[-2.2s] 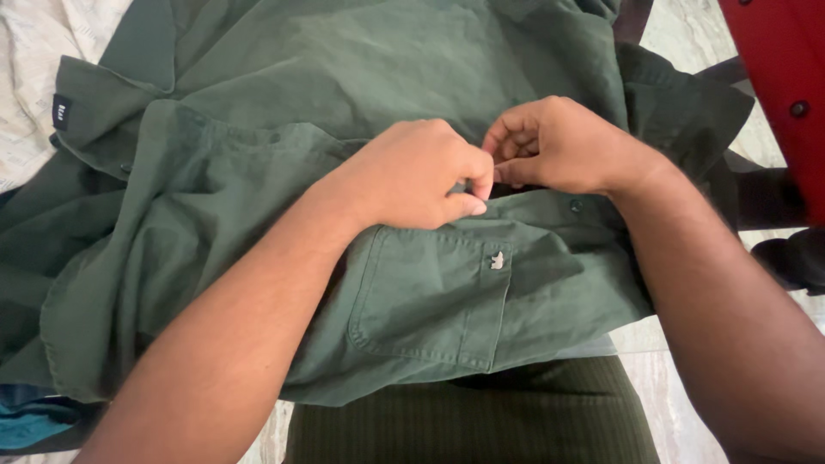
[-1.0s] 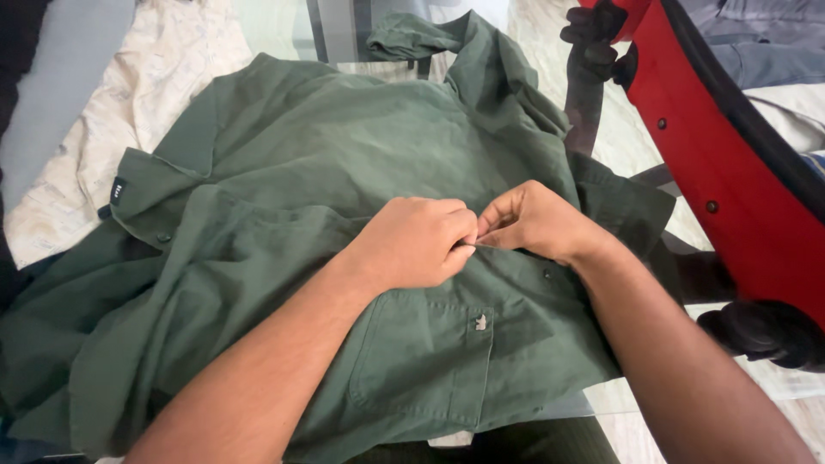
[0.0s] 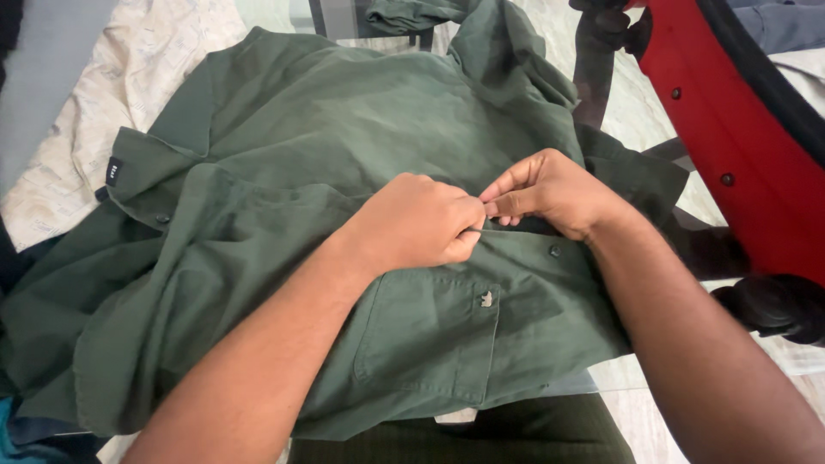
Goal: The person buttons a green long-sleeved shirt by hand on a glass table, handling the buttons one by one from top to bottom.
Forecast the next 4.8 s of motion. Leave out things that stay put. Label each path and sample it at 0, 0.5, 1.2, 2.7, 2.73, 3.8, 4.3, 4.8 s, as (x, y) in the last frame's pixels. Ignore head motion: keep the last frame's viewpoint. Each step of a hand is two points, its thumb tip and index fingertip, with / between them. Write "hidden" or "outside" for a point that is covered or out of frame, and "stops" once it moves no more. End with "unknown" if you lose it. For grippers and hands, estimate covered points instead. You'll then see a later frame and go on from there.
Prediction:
green long-sleeved shirt: (371, 206) (370, 200) (367, 195) (372, 196) (369, 197) (375, 200) (365, 229) (374, 230)
left hand: (465, 229)/(457, 230) (480, 210)/(472, 205) (480, 213)/(474, 202) (471, 206)/(478, 202) (472, 207)/(479, 201) (454, 219)/(459, 191) (401, 258)/(405, 240) (409, 258)/(412, 249)
right hand: (497, 208)/(487, 202) (496, 211)/(483, 206) (492, 218)/(480, 205) (474, 214)/(472, 215) (475, 214)/(473, 215) (493, 203)/(487, 211) (503, 268)/(520, 258) (437, 214)/(418, 216)

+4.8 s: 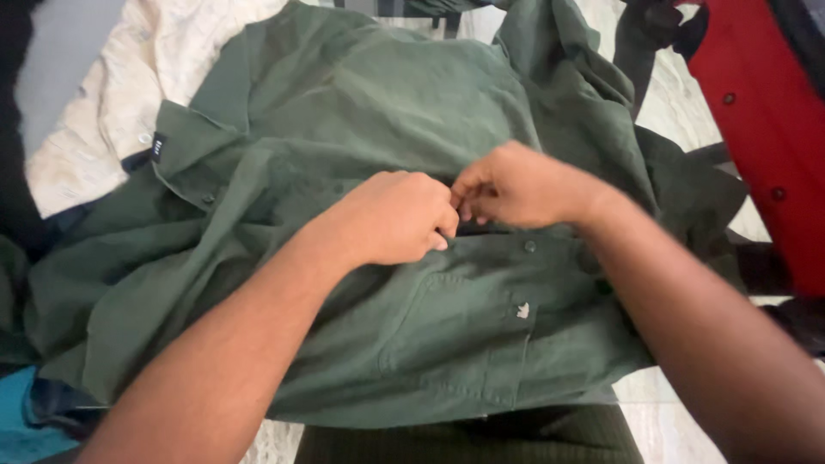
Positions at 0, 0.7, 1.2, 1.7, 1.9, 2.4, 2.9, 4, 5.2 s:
left hand: (439, 249)/(443, 241) (427, 215)/(432, 213) (449, 209)/(441, 206) (457, 207)/(443, 199) (458, 206)/(453, 200) (454, 209)/(457, 203) (447, 207)/(453, 193) (445, 199)/(450, 188) (439, 194)/(438, 190)
right hand: (470, 207)/(451, 208) (460, 215)/(458, 212) (459, 206)/(452, 210) (465, 200)/(456, 207) (470, 213)/(458, 208) (468, 217)/(455, 215) (471, 224)/(460, 208) (470, 216)/(456, 193) (465, 199)/(460, 159)

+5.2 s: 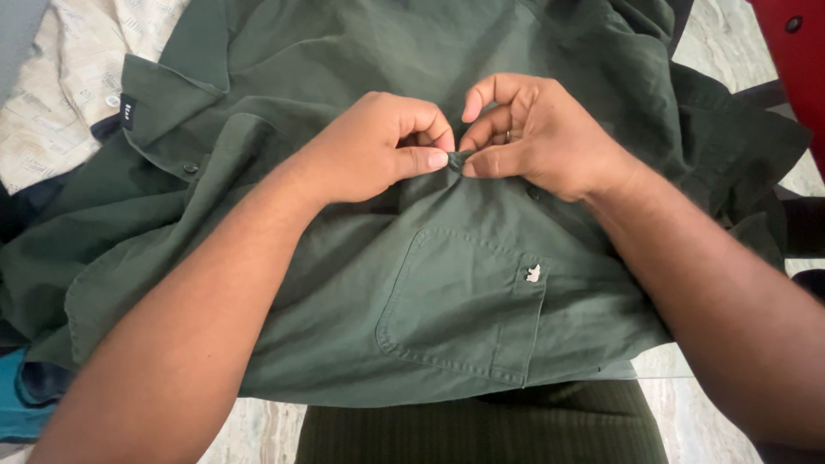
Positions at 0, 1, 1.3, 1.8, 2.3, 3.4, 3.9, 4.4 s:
left hand: (443, 162)/(442, 157) (451, 152)/(447, 142) (451, 152)/(446, 144) (451, 152)/(448, 141) (466, 166)/(469, 147) (284, 70)/(283, 47) (338, 197)/(355, 174) (336, 179)/(335, 147)
right hand: (472, 167)/(466, 121) (467, 176)/(456, 141) (472, 180)/(458, 140) (478, 169)/(464, 128) (482, 157)/(471, 132) (496, 162)/(501, 98) (490, 183)/(496, 101) (391, 170)/(375, 157)

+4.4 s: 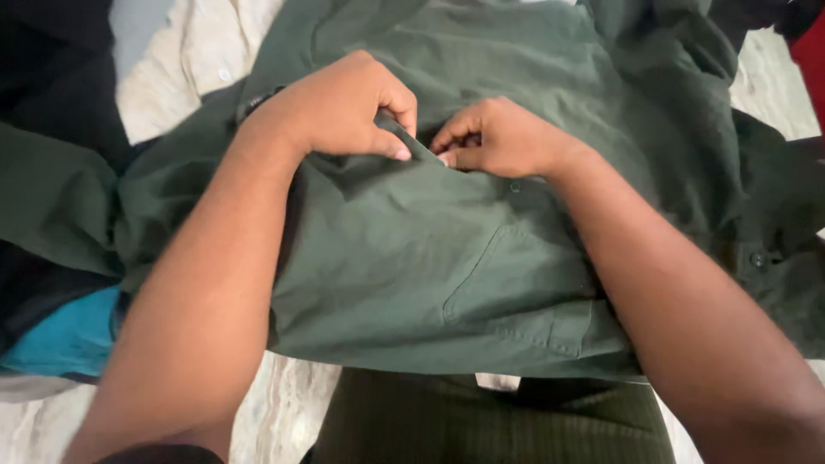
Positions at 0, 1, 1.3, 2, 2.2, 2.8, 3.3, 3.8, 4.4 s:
left hand: (401, 164)/(403, 136) (418, 160)/(420, 137) (422, 166)/(427, 148) (423, 159)/(422, 144) (435, 137)/(434, 120) (444, 129)/(438, 120) (451, 125)/(445, 124) (446, 125)/(438, 125) (445, 135)/(445, 123)
right hand: (446, 164)/(432, 150) (451, 123)/(443, 115) (445, 143)/(434, 133) (458, 123)/(453, 114) (458, 125)/(444, 118) (459, 122)/(449, 115) (474, 138)/(448, 104) (458, 139)/(442, 103) (462, 137)/(446, 101)

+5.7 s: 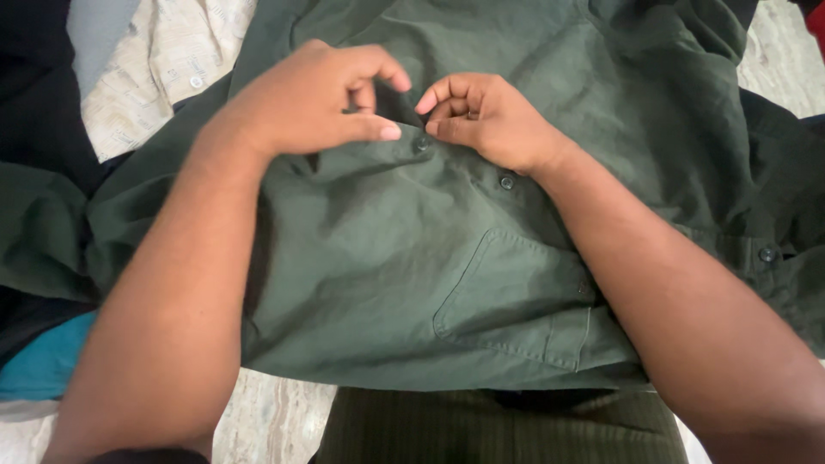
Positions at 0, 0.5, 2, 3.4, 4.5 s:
green long-sleeved shirt: (462, 174) (458, 177) (486, 173) (476, 166) (466, 167)
left hand: (391, 136)/(395, 91) (351, 155)/(348, 134) (367, 162)/(375, 141) (371, 114)/(373, 100) (351, 152)/(362, 140)
right hand: (434, 129)/(424, 115) (424, 130)/(416, 125) (472, 121)/(509, 63) (408, 88)/(396, 88) (405, 118)/(397, 107)

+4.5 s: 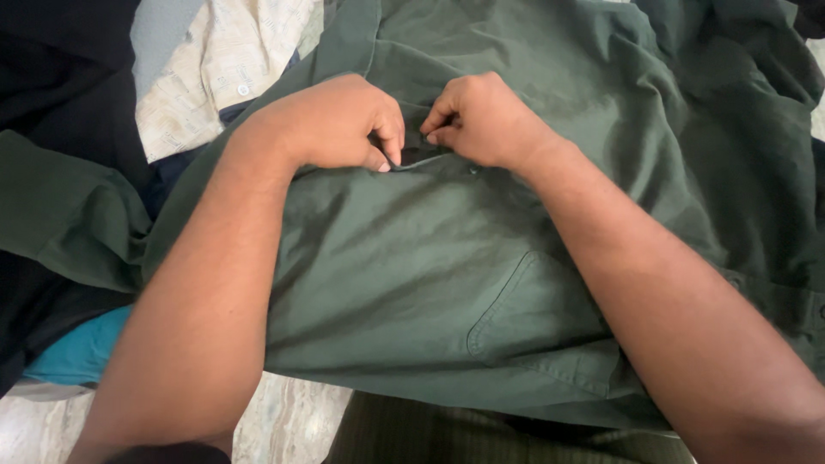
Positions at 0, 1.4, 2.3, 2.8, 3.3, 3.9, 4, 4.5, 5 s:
left hand: (383, 172)/(394, 161) (402, 126)/(404, 112) (407, 122)/(409, 109) (403, 125)/(413, 110) (406, 117)/(409, 112) (396, 126)/(385, 103) (360, 129)/(352, 99) (329, 128)/(301, 51) (340, 143)/(334, 69)
right hand: (437, 138)/(430, 127) (423, 123)/(414, 109) (420, 113)/(411, 99) (424, 126)/(418, 99) (416, 128)/(412, 102) (430, 125)/(428, 97) (424, 131)/(418, 108) (414, 148)/(413, 108) (416, 164)/(431, 93)

